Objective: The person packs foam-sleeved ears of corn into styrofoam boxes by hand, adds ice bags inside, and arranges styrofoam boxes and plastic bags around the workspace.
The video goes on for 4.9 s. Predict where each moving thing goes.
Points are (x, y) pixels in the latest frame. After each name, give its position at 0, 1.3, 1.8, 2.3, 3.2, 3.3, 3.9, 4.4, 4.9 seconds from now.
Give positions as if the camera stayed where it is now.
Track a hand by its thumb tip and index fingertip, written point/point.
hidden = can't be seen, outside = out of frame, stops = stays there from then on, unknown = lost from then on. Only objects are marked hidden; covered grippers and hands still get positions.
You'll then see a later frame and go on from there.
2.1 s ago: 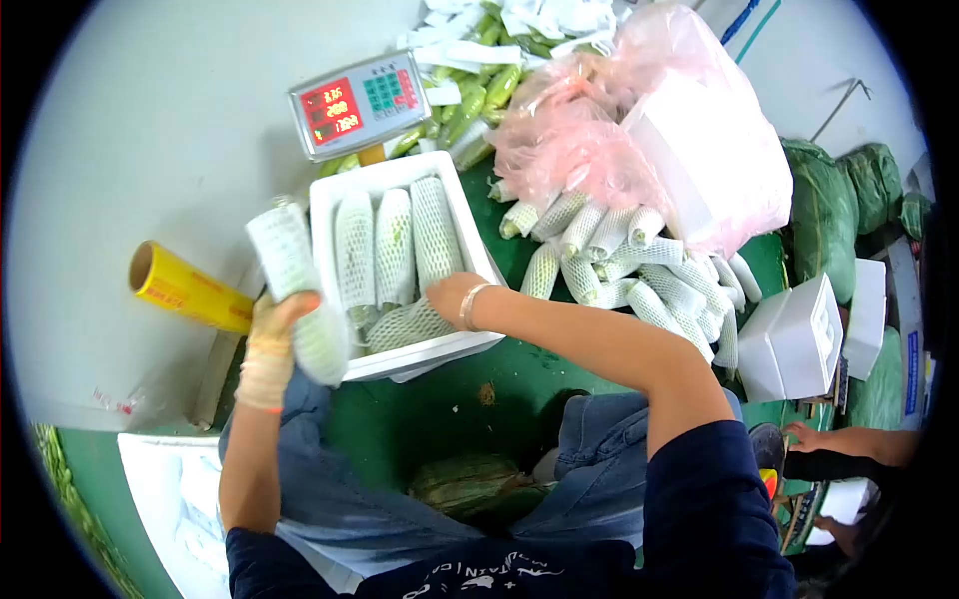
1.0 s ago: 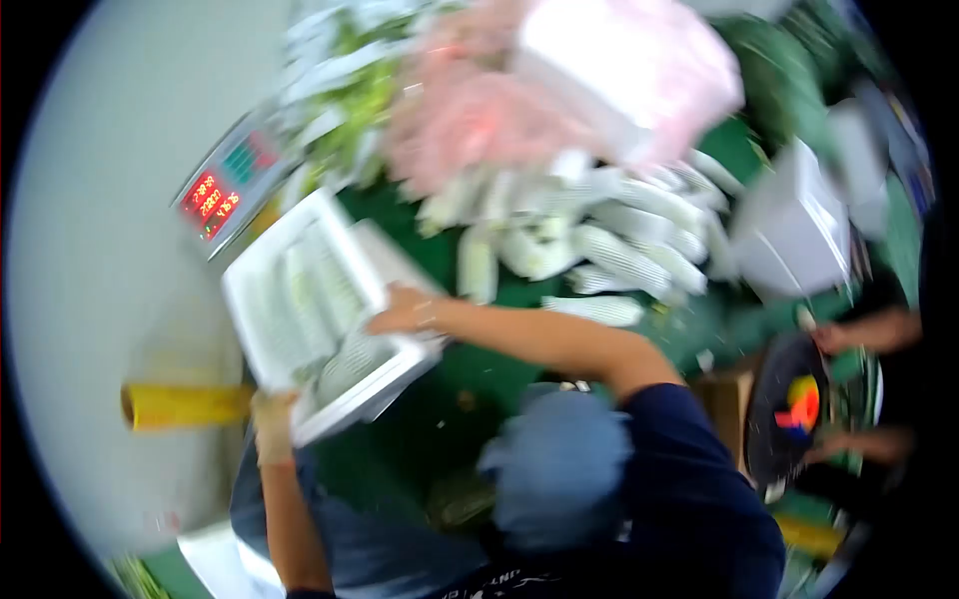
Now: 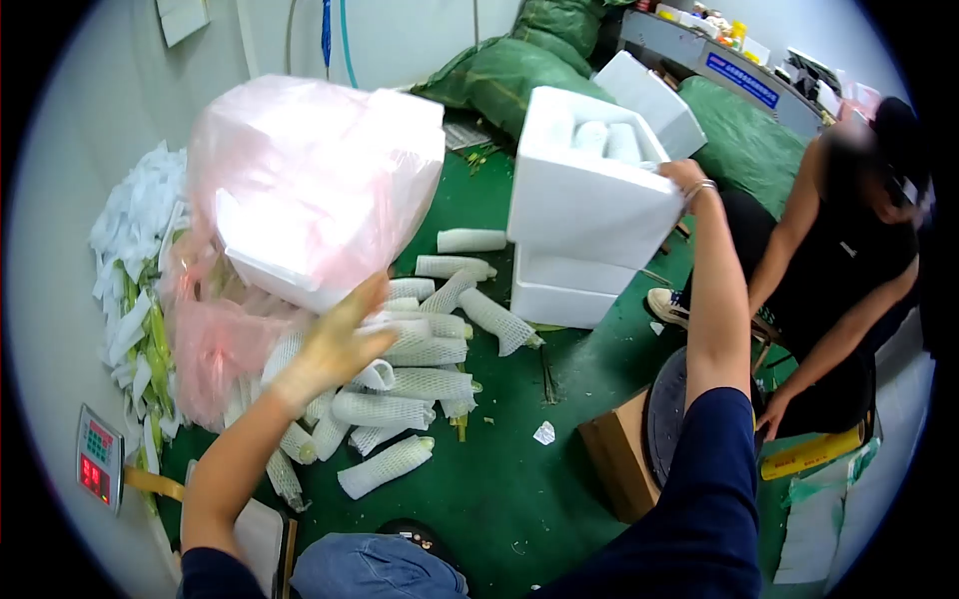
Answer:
white ice bag: hidden hidden hidden outside (560, 131) (563, 129) (576, 126) stops
right hand: (657, 170)/(659, 172) (447, 584)/(440, 573) (446, 568)/(439, 548) outside/(352, 584) (576, 149)/(585, 128) (567, 169)/(582, 149) (582, 187)/(596, 144) (606, 185)/(600, 133) (612, 194)/(612, 147)

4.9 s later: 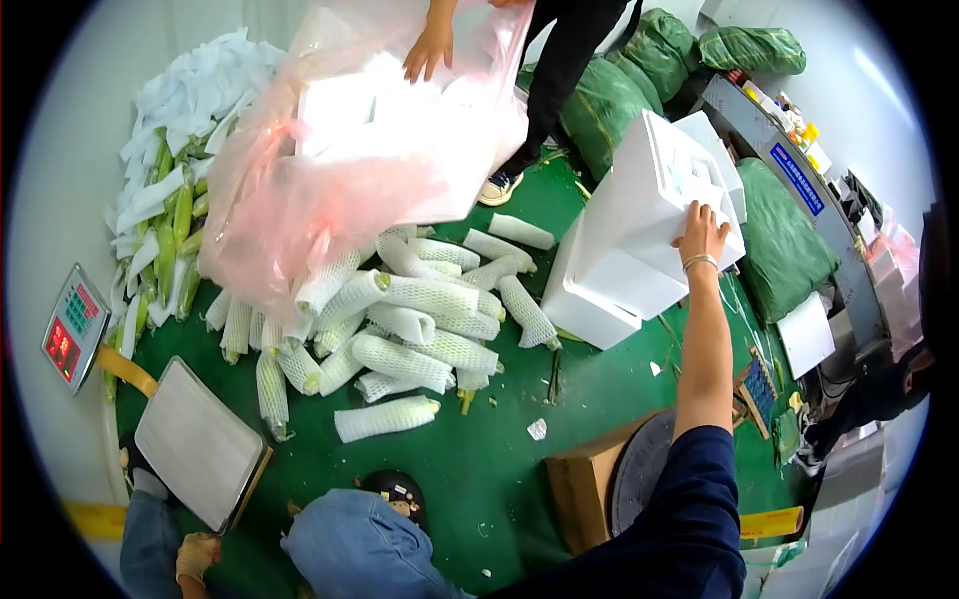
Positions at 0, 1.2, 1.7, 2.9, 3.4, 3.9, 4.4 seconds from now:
white styrofoam box: hidden (380, 207) (345, 201) (163, 440) (170, 436) stops
foam-sleeved ear of corn: hidden hidden hidden (302, 306) (302, 306) (335, 300) (366, 456)
foam-sleeved ear of corn: hidden hidden hidden (346, 327) (346, 327) (389, 329) (389, 409)
left hand: (212, 548)/(214, 554) (234, 537)/(230, 530) (222, 544)/(217, 532) (199, 528)/(187, 504) (262, 476)/(251, 450) (340, 298)/(327, 287) (357, 446)/(366, 437)
right hand: (679, 243)/(694, 205) (414, 310)/(411, 274) (263, 317)/(278, 282) (487, 123)/(511, 93) (403, 420)/(398, 385) (362, 346)/(367, 322) (383, 416)/(388, 403)

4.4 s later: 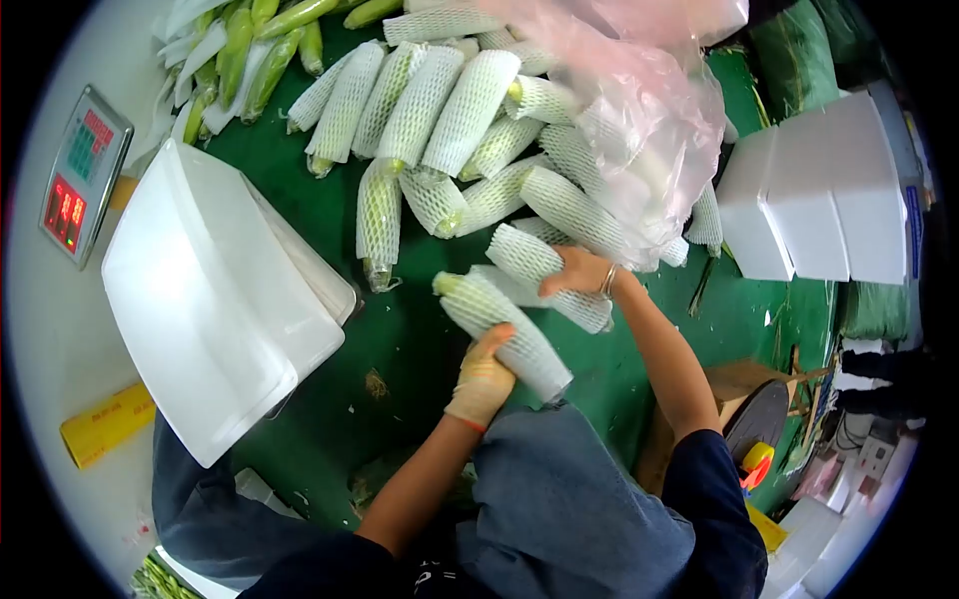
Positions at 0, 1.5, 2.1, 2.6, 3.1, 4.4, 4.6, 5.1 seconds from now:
foam-sleeved ear of corn: (503, 335) (186, 306) hidden hidden hidden hidden hidden hidden
foam-sleeved ear of corn: (548, 277) (172, 294) stops
foam-sleeved ear of corn: (470, 112) (470, 112) (423, 204) (413, 344) (389, 345) (131, 336) (154, 306) (165, 319)
foam-sleeved ear of corn: (577, 213) (582, 216) (591, 173) (635, 367) (835, 322) (169, 301) (178, 282) (184, 250)
foam-sleeved ear of corn: hidden hidden hidden hidden hidden (350, 128) (350, 128) (373, 119)
left hand: (504, 326)/(512, 310) (425, 184)/(400, 126) (428, 211)/(432, 201) (425, 367)/(420, 337) (401, 377)/(395, 350) (125, 369)/(127, 344) (140, 308)/(143, 288) (164, 279)/(131, 253)
right hand: (544, 288)/(544, 265) (579, 224)/(588, 199) (554, 148)/(563, 134) (612, 369)/(648, 326) (845, 312)/(860, 310) (111, 296)/(139, 246) (124, 267)/(163, 211) (381, 109)/(353, 83)

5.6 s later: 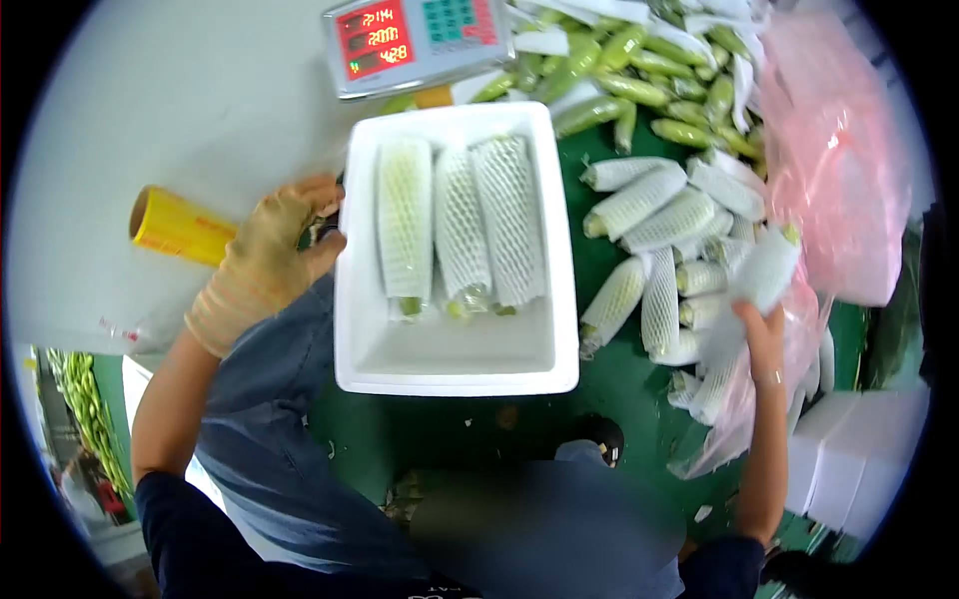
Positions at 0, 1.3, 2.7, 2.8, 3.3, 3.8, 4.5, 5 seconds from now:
white ice bag: hidden hidden hidden hidden hidden (153, 446) (161, 446) (432, 320)
foam-sleeved ear of corn: (754, 292) (742, 268) (466, 328) (448, 342) (405, 355) (382, 357) stops
left hand: (332, 241)/(335, 194) (331, 324)/(339, 301) (311, 330)/(309, 306) (297, 335)/(292, 311) (222, 347)/(219, 327) (177, 468)/(165, 453) (161, 455)/(149, 431) (468, 316)/(451, 286)
right hand: (729, 308)/(746, 275) (731, 324)/(758, 298) (541, 387)/(522, 260) (462, 368)/(452, 293) (460, 361)/(440, 316) (422, 239)/(423, 186) (592, 558)/(613, 530) (603, 586)/(619, 556)

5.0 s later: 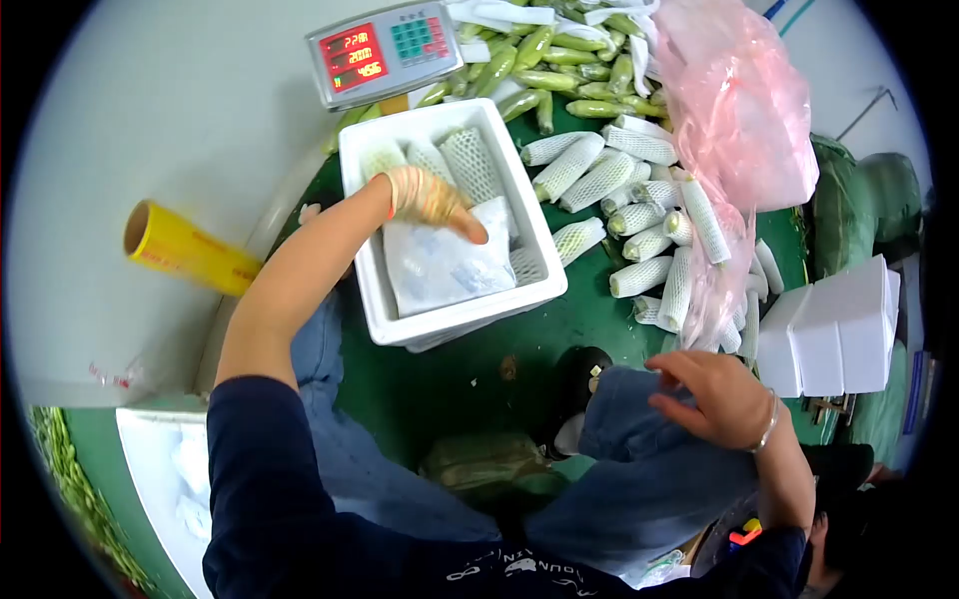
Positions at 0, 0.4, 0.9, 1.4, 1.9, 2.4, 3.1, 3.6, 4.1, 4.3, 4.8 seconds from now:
white styrofoam box: (450, 222) (450, 222) (443, 213) (656, 264) (815, 435) (771, 483) (781, 507) (768, 515) stops
white ice bag: (447, 258) (453, 276) (779, 546) stops
left hand: (478, 241)/(451, 235) (493, 238)/(492, 191) (354, 273)/(372, 278) (624, 352)/(640, 348) (802, 403)/(797, 420) (766, 446)/(747, 467) (747, 495)/(739, 495) (627, 327)/(618, 328) (540, 288)/(542, 282) (523, 288)/(520, 285) (555, 312)/(554, 313)
right hand: (662, 403)/(660, 367) (567, 344)/(559, 314) (405, 342)/(410, 321) (671, 450)/(694, 418) (831, 455)/(833, 476) (769, 491)/(775, 509) (760, 571)/(776, 569) (743, 445)/(764, 426) (698, 269)/(718, 247) (720, 448)/(741, 431) (714, 437)/(734, 422)

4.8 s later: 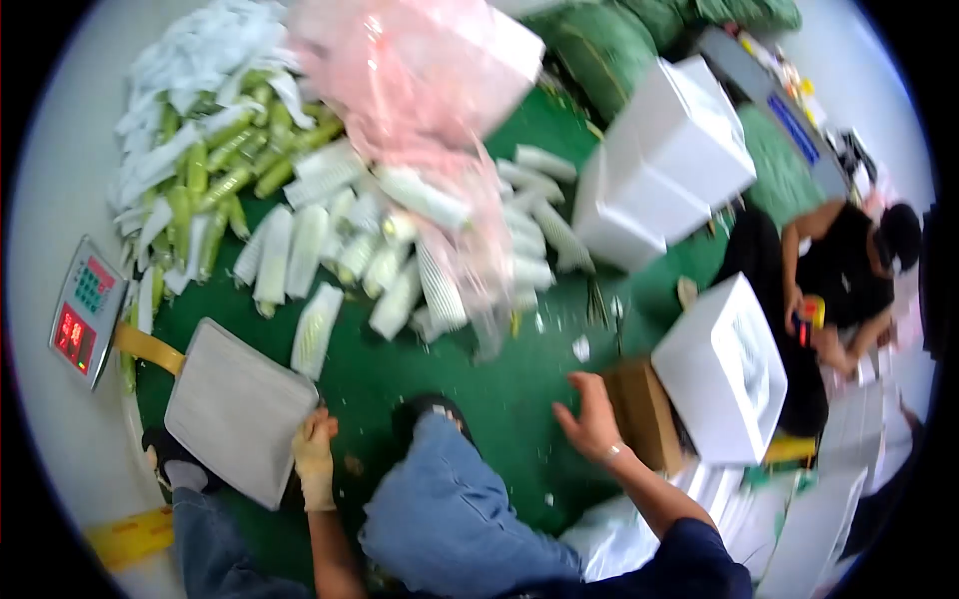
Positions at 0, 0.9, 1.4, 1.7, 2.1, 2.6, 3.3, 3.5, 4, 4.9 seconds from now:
pink plastic bag of foam boxes: (417, 75) (354, 50) (378, 78) (378, 99) (403, 91) (456, 120) (473, 113) (481, 120) (500, 140) (460, 136)
left hand: (320, 418)/(326, 414) (292, 329)/(299, 314) (229, 429)/(224, 411) (192, 554)/(184, 538) (352, 218)/(312, 143) (435, 228)/(418, 211) (315, 160)/(313, 152) (234, 134)/(232, 126) (135, 143)/(133, 150) (91, 86)/(92, 89)
right hand: (561, 407)/(573, 378) (369, 409)/(370, 412) (454, 269)/(457, 210) (440, 95)/(425, 42) (445, 150)/(448, 153) (483, 160)/(455, 101) (496, 256)/(510, 266) (558, 247)/(581, 254) (724, 305)/(736, 290) (652, 313)/(653, 305)

